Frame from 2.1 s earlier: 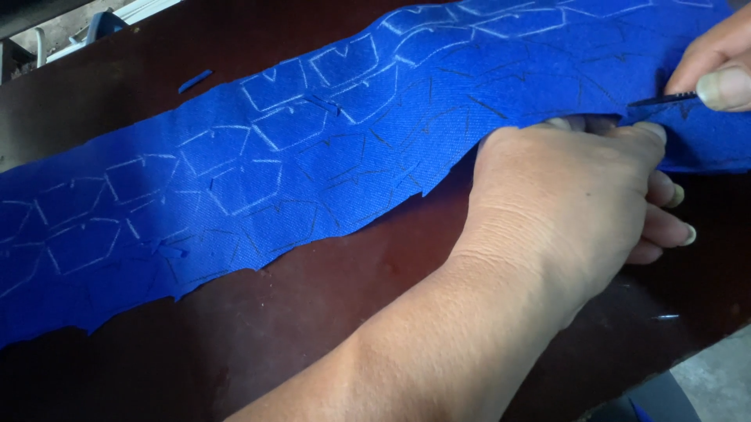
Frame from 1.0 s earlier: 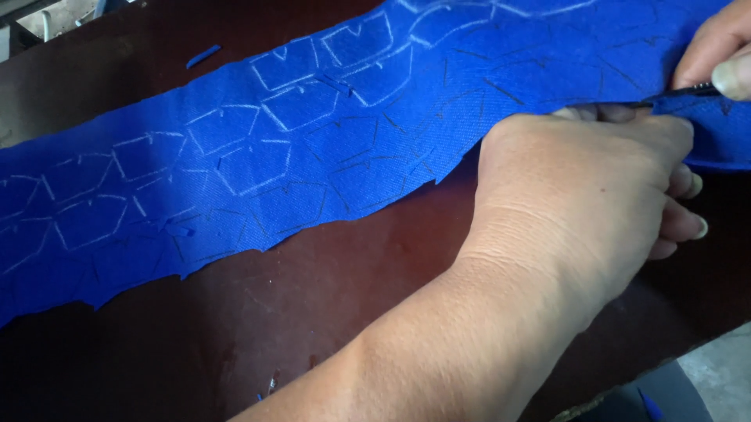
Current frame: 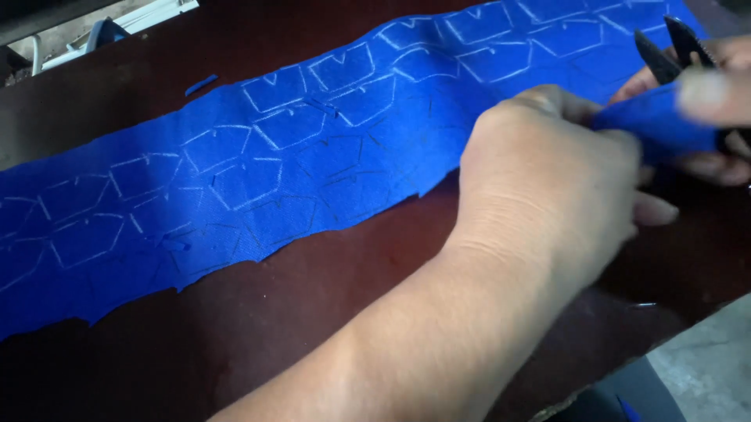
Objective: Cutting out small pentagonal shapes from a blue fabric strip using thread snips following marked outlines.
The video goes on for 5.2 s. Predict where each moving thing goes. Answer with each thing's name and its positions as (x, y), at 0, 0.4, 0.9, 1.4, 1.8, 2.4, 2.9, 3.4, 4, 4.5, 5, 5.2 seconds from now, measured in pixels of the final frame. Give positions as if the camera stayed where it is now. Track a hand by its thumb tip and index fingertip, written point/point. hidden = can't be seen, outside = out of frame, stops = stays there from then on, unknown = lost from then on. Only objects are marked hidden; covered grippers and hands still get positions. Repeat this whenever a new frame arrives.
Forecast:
black thread snips: (695, 73) (699, 83) (689, 33) (640, 107) (616, 143) (600, 148) (598, 145) stops
small blue fabric piece: (651, 121) (670, 159) (592, 66) (531, 56) (517, 43) (532, 60) (529, 50) (528, 54) (529, 52) (528, 54) (524, 56) (519, 63)
left hand: (623, 160)/(648, 130) (544, 176)/(559, 165) (576, 56)/(531, 75) (502, 65)/(511, 60) (499, 61)/(501, 57) (524, 76)/(521, 74) (515, 62)/(512, 70) (523, 70)/(521, 79) (520, 53)/(510, 80) (520, 54)/(508, 83) (520, 53)/(507, 81) (532, 39)/(514, 72)
right hand: (649, 118)/(611, 123) (632, 123)/(630, 120) (610, 59)/(622, 54) (643, 54)/(614, 38) (617, 84)/(568, 96) (594, 88)/(551, 117) (596, 87)/(554, 116) (586, 81)/(560, 107) (586, 84)/(556, 110) (586, 84)/(555, 107) (580, 84)/(555, 109) (579, 84)/(555, 108)

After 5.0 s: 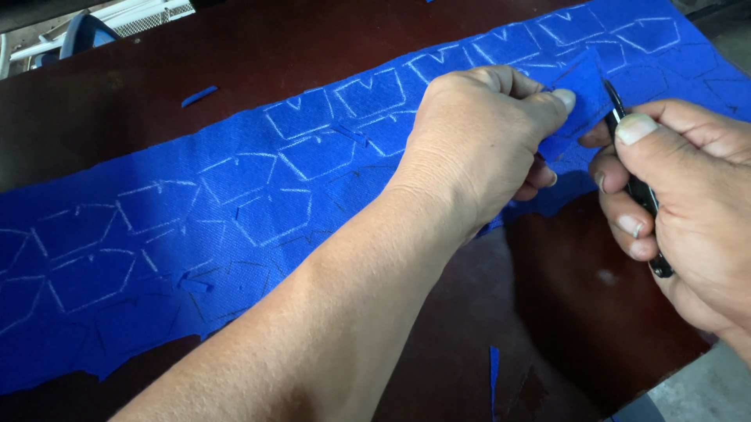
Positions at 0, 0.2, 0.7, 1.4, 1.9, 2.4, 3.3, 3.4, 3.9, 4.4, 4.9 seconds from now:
black thread snips: (635, 176) (635, 180) (634, 180) (632, 181) (633, 177) (634, 170) (631, 173) (627, 177) (636, 161) (661, 119) (675, 143)
small blue fabric piece: (578, 96) (575, 105) (584, 102) (584, 106) (588, 117) (589, 113) (548, 85) (561, 92) (595, 123) (586, 138) (576, 113)
left hand: (573, 93)/(558, 120) (593, 82)/(567, 112) (588, 99)/(564, 123) (588, 98)/(564, 123) (605, 109)/(575, 129) (603, 108)/(567, 130) (542, 61)/(544, 106) (552, 62)/(549, 111) (594, 99)/(567, 143) (589, 146)/(575, 144) (561, 114)/(550, 105)
right hand: (621, 121)/(592, 145) (621, 122)/(593, 144) (623, 124)/(609, 159) (620, 122)/(604, 154) (622, 118)/(601, 147) (626, 112)/(609, 141) (636, 108)/(570, 143) (631, 111)/(566, 143) (636, 97)/(621, 135) (600, 125)/(620, 115) (623, 110)/(608, 108)

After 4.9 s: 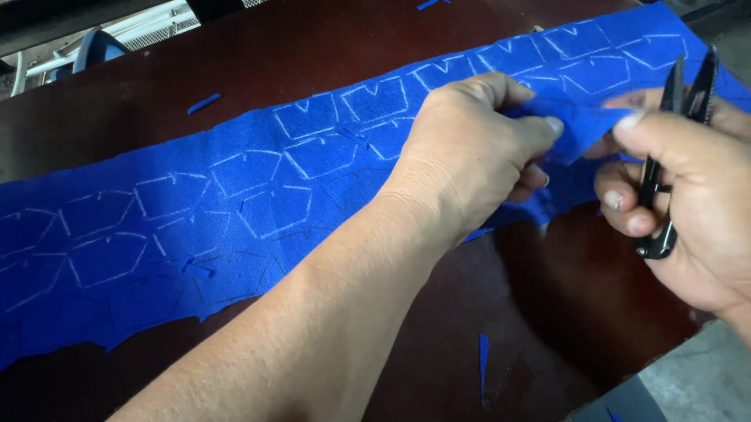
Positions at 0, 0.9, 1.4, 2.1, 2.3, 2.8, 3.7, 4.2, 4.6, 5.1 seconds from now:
black thread snips: (671, 158) (624, 174) (624, 175) (623, 172) (626, 174) (621, 184) stops
small blue fabric piece: (573, 124) (535, 83) (530, 83) (528, 73) (516, 66) (530, 76) (530, 76) (531, 76) (535, 80) (537, 84)
left hand: (556, 125)/(547, 116) (530, 81)/(534, 94) (525, 76)/(518, 93) (536, 86)/(506, 98) (528, 80)/(492, 97) (541, 89)/(507, 102) (544, 89)/(507, 106) (545, 90)/(498, 106) (552, 99)/(504, 111) (561, 107)/(532, 118)
right hand: (620, 124)/(607, 121) (624, 121)/(573, 138) (623, 135)/(565, 146) (623, 113)/(556, 125) (621, 119)/(557, 130) (597, 128)/(565, 155) stops

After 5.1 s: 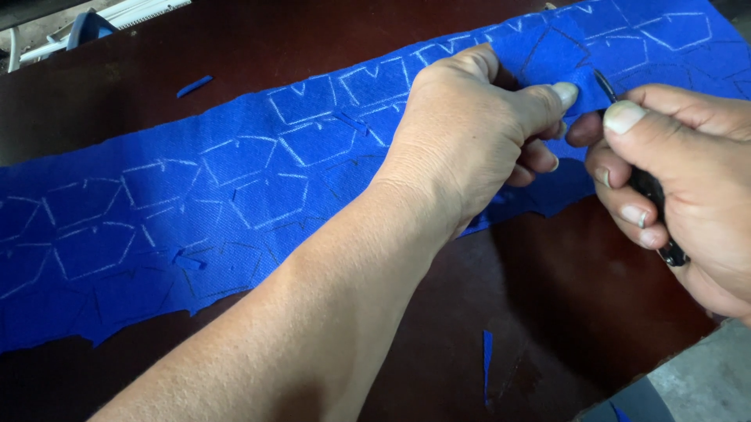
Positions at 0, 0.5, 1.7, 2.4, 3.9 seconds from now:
black thread snips: (641, 176) (637, 176) (633, 170) (631, 175) (658, 153)
small blue fabric piece: (552, 62) (560, 63) (563, 51) (571, 57) (552, 91)
left hand: (577, 88)/(545, 101) (576, 88)/(534, 101) (551, 67)/(535, 87) (560, 70)/(540, 85) (541, 80)/(540, 56)
right hand: (614, 112)/(579, 141) (605, 112)/(574, 142) (617, 117)/(558, 146) (609, 119)/(564, 150) (673, 94)/(596, 104)

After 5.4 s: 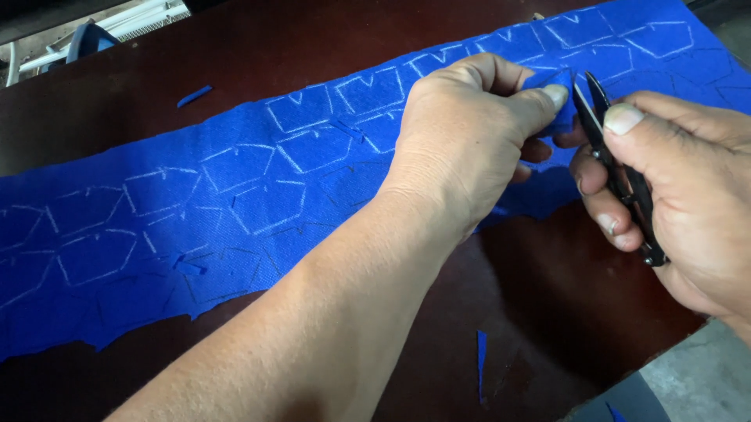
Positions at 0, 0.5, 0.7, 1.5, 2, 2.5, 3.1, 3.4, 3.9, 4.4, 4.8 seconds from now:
black thread snips: (617, 169) (618, 172) (618, 176) (619, 176) (642, 135) (665, 130) (617, 160) (618, 168) (616, 164) (619, 169) (619, 172)
small blue fabric piece: (552, 97) (559, 104) (563, 110) (562, 103) (574, 141) (555, 92) (539, 84) (547, 94) stops
left hand: (561, 90)/(548, 103) (573, 95)/(544, 111) (580, 102)/(554, 123) (580, 95)/(548, 119) (556, 136)/(562, 105) (548, 83)/(524, 110) (532, 61)/(493, 103) (539, 70)/(497, 111) (542, 77)/(505, 106) (547, 79)/(521, 111) (551, 81)/(520, 112)
right hand: (608, 111)/(564, 142) (601, 109)/(595, 166) (600, 117)/(594, 159) (597, 117)/(594, 164) (581, 140)/(600, 115) (609, 108)/(622, 115) (613, 95)/(561, 136) (591, 113)/(586, 168) (597, 109)/(586, 163) (591, 109)/(603, 157) (586, 110)/(592, 161)

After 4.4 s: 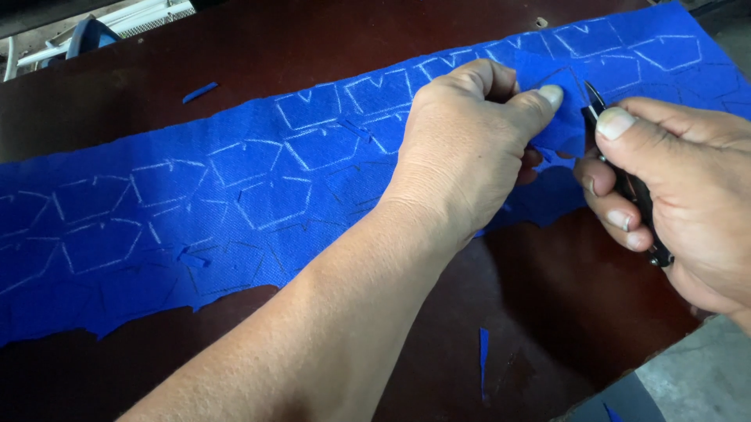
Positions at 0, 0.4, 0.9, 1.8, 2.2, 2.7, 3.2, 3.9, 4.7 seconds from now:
black thread snips: (625, 178) (625, 181) (624, 183) (624, 184) (626, 181) (636, 165) (670, 127) (671, 132) (616, 174)
small blue fabric piece: (559, 103) (560, 105) (560, 107) (566, 105) (569, 118) (554, 110) (589, 127) (585, 125) (552, 76)
left hand: (557, 86)/(531, 116) (561, 87)/(530, 117) (562, 86)/(526, 116) (573, 95)/(530, 125) (581, 105)/(549, 129) (559, 101)/(527, 121) (576, 128)/(567, 135) (576, 120)/(557, 130) (538, 71)/(526, 96)
right hand: (600, 117)/(610, 166) (595, 119)/(599, 169) (591, 120)/(602, 173) (593, 121)/(605, 182) (597, 114)/(605, 182) (627, 101)/(588, 134) (603, 129)/(642, 110) (599, 127)/(627, 121) (611, 116)/(557, 144)

